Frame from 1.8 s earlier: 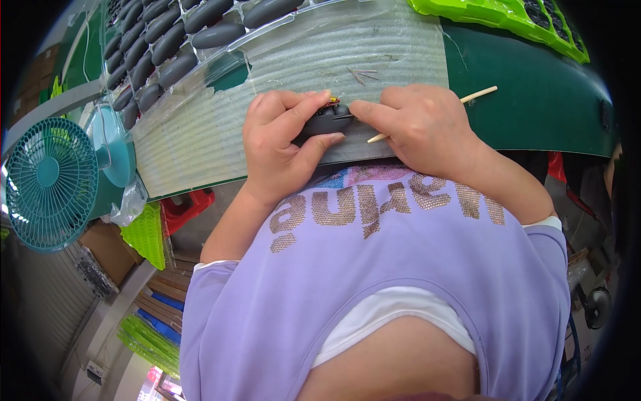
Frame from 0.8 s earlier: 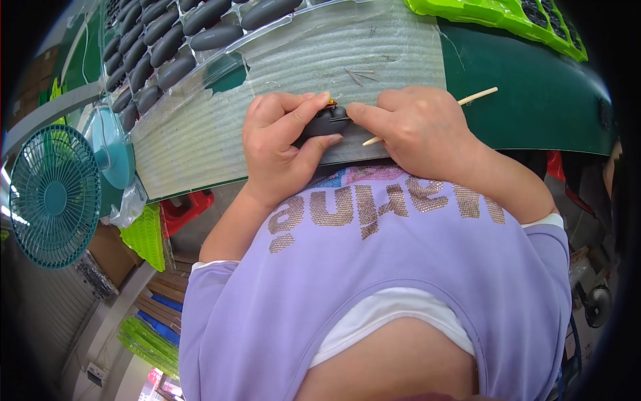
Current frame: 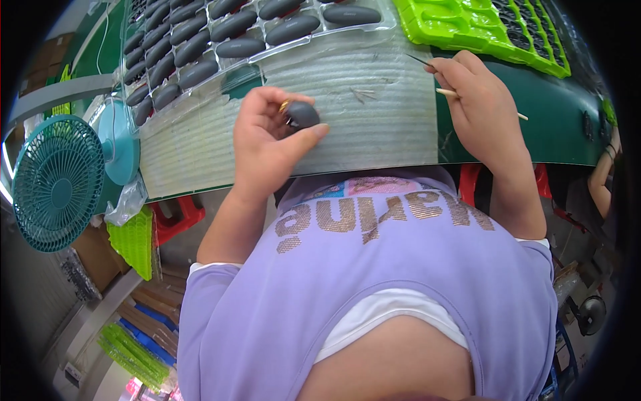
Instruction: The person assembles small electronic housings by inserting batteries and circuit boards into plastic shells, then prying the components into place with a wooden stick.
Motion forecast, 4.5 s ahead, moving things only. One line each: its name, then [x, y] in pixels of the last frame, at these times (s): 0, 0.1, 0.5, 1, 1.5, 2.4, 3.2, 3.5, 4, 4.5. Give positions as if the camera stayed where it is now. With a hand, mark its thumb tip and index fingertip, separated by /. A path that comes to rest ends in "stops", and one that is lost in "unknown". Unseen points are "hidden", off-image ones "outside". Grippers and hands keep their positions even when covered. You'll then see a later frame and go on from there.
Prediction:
dark gray oval electronic housing: [301, 116] [299, 114] [302, 111] [313, 110] [313, 109] [313, 109] [330, 130] [332, 130] [340, 133] [328, 131]
wooden stick: [482, 102] [483, 95] [486, 92] [376, 151] [364, 145] [400, 136] [380, 125] [381, 127] [389, 129] [426, 119]
left hand: [322, 127]/[300, 94] [315, 114]/[286, 88] [306, 80]/[310, 72] [294, 72]/[311, 62] [279, 77]/[296, 61] [276, 81]/[293, 69] [308, 79]/[348, 91] [303, 75]/[348, 95] [315, 81]/[350, 97] [296, 80]/[351, 85]
right hand: [447, 84]/[434, 68] [449, 72]/[442, 58] [452, 68]/[453, 52] [346, 147]/[350, 157] [340, 134]/[344, 154] [377, 93]/[371, 119] [347, 129]/[347, 122] [347, 133]/[348, 122] [352, 125]/[356, 119] [389, 106]/[383, 92]

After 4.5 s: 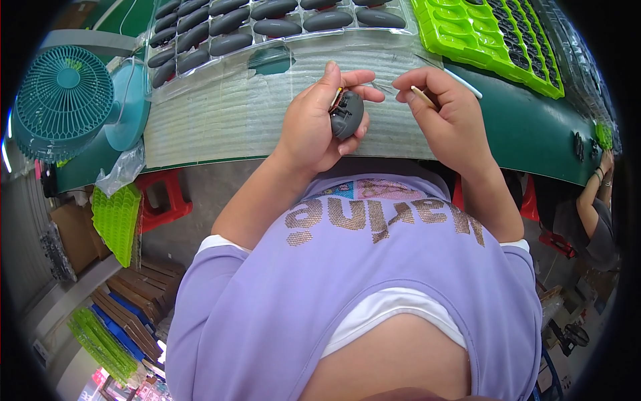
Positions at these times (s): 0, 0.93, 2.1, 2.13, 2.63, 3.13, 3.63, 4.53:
dark gray oval electronic housing: [347, 114] [343, 100] [360, 118] [360, 118] [353, 116] [352, 112] [340, 90] [393, 44]
wooden stick: [437, 110] [431, 107] [447, 123] [446, 123] [446, 110] [433, 109] [438, 86] [442, 64]
left hand: [327, 62]/[372, 77] [345, 80]/[364, 86] [355, 91]/[367, 111] [354, 91]/[366, 112] [344, 83]/[357, 107] [340, 77]/[355, 99] [340, 63]/[355, 64] [377, 50]/[377, 39]
right hand: [406, 96]/[401, 84] [399, 108]/[395, 96] [387, 125]/[407, 126] [387, 125]/[406, 127] [387, 114]/[398, 110] [383, 114]/[396, 109] [400, 88]/[397, 66] [399, 53]/[398, 28]

